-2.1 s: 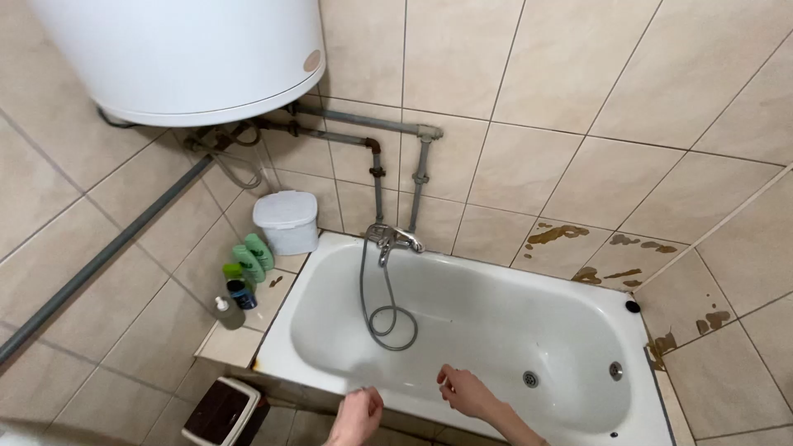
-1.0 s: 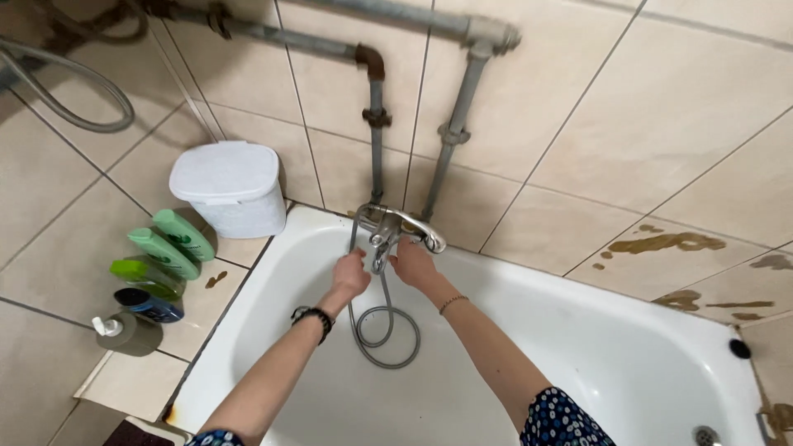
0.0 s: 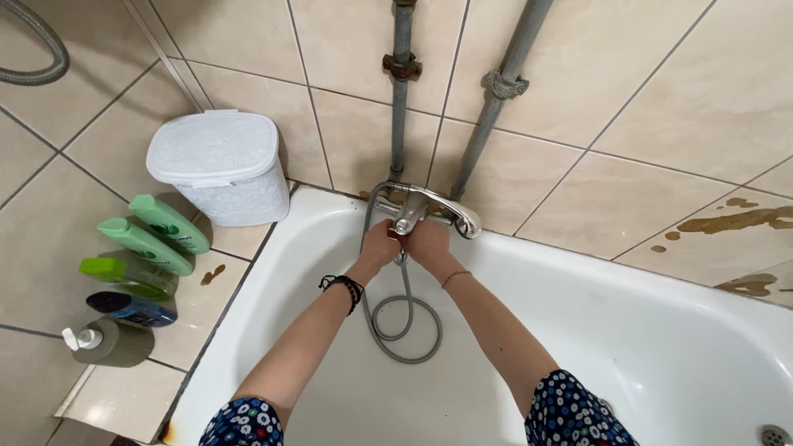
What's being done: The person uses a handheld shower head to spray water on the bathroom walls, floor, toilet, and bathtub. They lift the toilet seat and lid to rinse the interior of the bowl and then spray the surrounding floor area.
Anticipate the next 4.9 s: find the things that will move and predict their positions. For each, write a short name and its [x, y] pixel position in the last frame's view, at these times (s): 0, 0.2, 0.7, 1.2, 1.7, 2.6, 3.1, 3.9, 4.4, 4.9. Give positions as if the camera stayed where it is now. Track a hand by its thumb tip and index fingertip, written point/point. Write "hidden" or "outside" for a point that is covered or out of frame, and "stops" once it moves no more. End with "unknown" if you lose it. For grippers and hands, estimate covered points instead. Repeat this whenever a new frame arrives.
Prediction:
chrome handheld shower head with hose: [455, 212] [455, 212] [455, 212] [446, 206] [444, 202] [411, 188] [401, 197] [395, 191] [420, 248] [694, 370]
left hand: [394, 243]/[395, 225] [396, 241]/[395, 220] [396, 215]/[401, 218] [407, 220]/[396, 220] [420, 227]/[413, 231] [399, 214]/[381, 209] [399, 226]/[383, 226] [411, 222]/[389, 225] [437, 258]/[407, 262] [565, 331]/[509, 324]
right hand: [404, 237]/[419, 243] [402, 239]/[417, 244] [416, 245]/[419, 249] [464, 209]/[461, 219] [469, 209]/[464, 212] [427, 209]/[424, 225] [418, 216]/[414, 224] [417, 239]/[413, 245] [397, 312]/[410, 301] [498, 384]/[504, 343]

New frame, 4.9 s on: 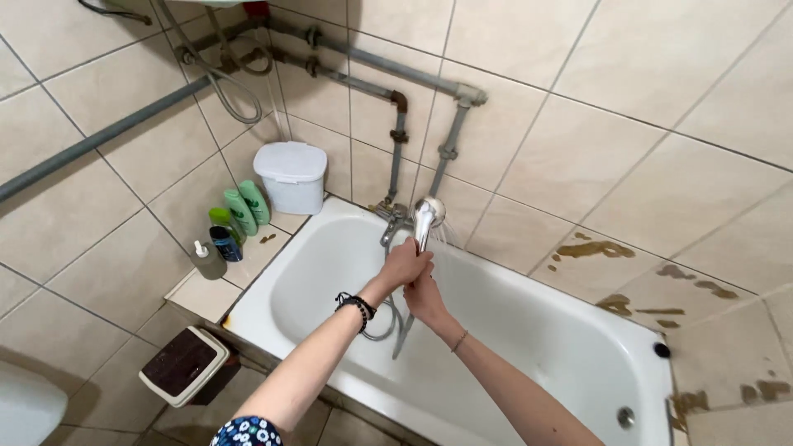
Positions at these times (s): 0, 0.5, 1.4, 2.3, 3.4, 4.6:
chrome handheld shower head with hose: [425, 222] [450, 214] outside outside outside outside
left hand: [435, 255]/[418, 256] [461, 262]/[441, 257] [591, 10]/outside outside outside outside
right hand: [409, 282]/[415, 266] [436, 286]/[437, 275] [539, 13]/outside outside outside outside

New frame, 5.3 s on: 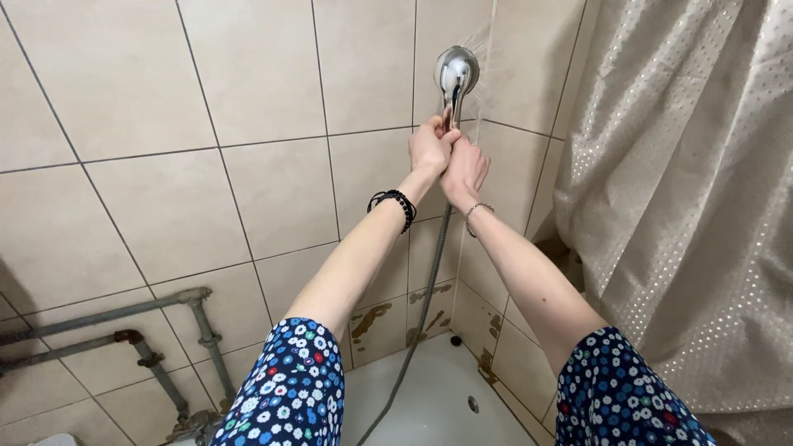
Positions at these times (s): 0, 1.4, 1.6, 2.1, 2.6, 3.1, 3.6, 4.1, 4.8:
chrome handheld shower head with hose: [455, 84] [363, 237] [360, 246] [279, 295] [10, 438] hidden hidden hidden hidden
left hand: [462, 135]/[453, 130] [383, 272]/[372, 267] [380, 281]/[369, 277] [308, 312]/[300, 315] outside unknown
right hand: [455, 149]/[449, 151] [373, 279]/[379, 285] [371, 296]/[376, 295] [316, 344]/[310, 346] outside outside outside unknown

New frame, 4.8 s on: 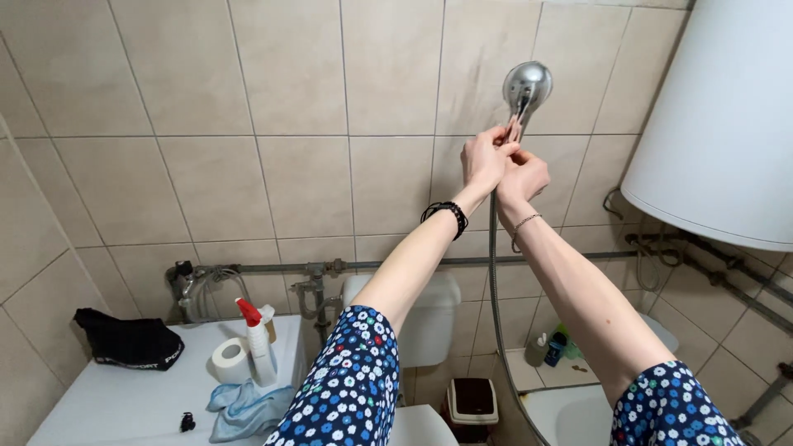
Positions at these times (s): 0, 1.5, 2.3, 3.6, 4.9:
chrome handheld shower head with hose: [525, 97] [228, 58] [302, 78] [409, 207] [425, 324]
left hand: [520, 147]/[513, 138] [251, 99]/[245, 97] [318, 116]/[313, 115] [419, 237]/[414, 241] [436, 365]/[428, 367]
right hand: [506, 153]/[506, 153] [257, 108]/[256, 107] [317, 123]/[318, 124] [415, 243]/[417, 245] [428, 369]/[428, 373]

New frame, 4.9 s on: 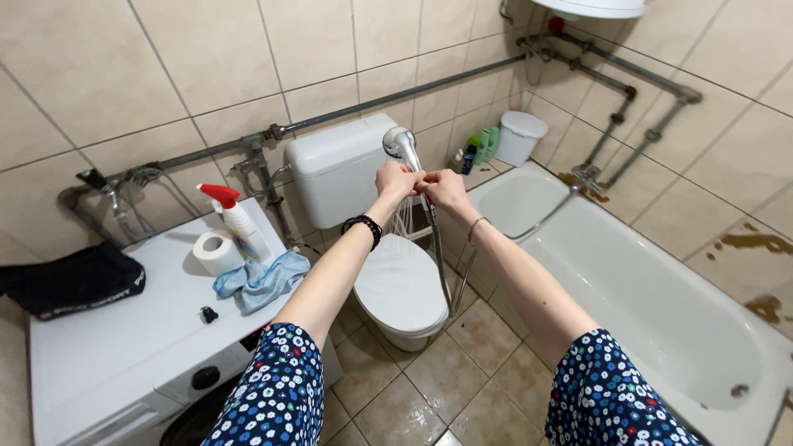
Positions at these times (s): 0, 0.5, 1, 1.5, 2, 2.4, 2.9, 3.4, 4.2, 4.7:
chrome handheld shower head with hose: [403, 149] [450, 170] [459, 159] [475, 135] [438, 125] [402, 83] [349, 92] [302, 159] outside hidden
left hand: [424, 178]/[417, 183] [465, 204]/[457, 208] [477, 194]/[469, 198] [496, 165]/[487, 170] [460, 147]/[455, 152] [422, 107]/[421, 111] [376, 99]/[376, 108] [319, 165]/[320, 167] [173, 250]/[147, 282] outside
right hand: [415, 185]/[415, 190] [454, 211]/[453, 214] [471, 199]/[468, 198] [488, 173]/[484, 173] [454, 156]/[452, 159] [417, 116]/[416, 116] [370, 114]/[369, 117] [336, 164]/[336, 169] [157, 303]/[137, 305] outside

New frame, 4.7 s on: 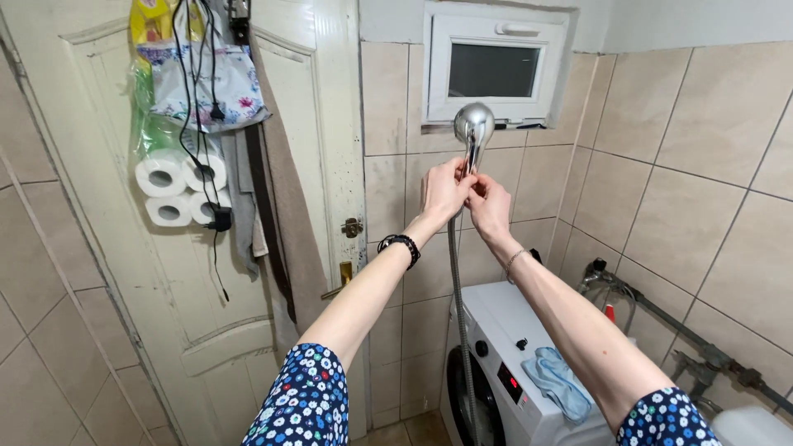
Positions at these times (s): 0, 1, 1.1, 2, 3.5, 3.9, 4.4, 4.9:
chrome handheld shower head with hose: [473, 134] [463, 179] [463, 189] [400, 238] [72, 188] [101, 164] [198, 166] [141, 212]
left hand: [476, 178]/[469, 173] [462, 220]/[456, 213] [461, 228]/[455, 222] [413, 269]/[404, 271] [96, 258]/[89, 256] [116, 241]/[105, 232] [205, 227]/[197, 216] [165, 272]/[150, 266]
right hand: [466, 186]/[464, 182] [455, 225]/[453, 223] [453, 233]/[453, 231] [407, 275]/[404, 277] [82, 269]/[83, 267] [100, 248]/[97, 237] [192, 225]/[190, 220] [150, 278]/[147, 267]

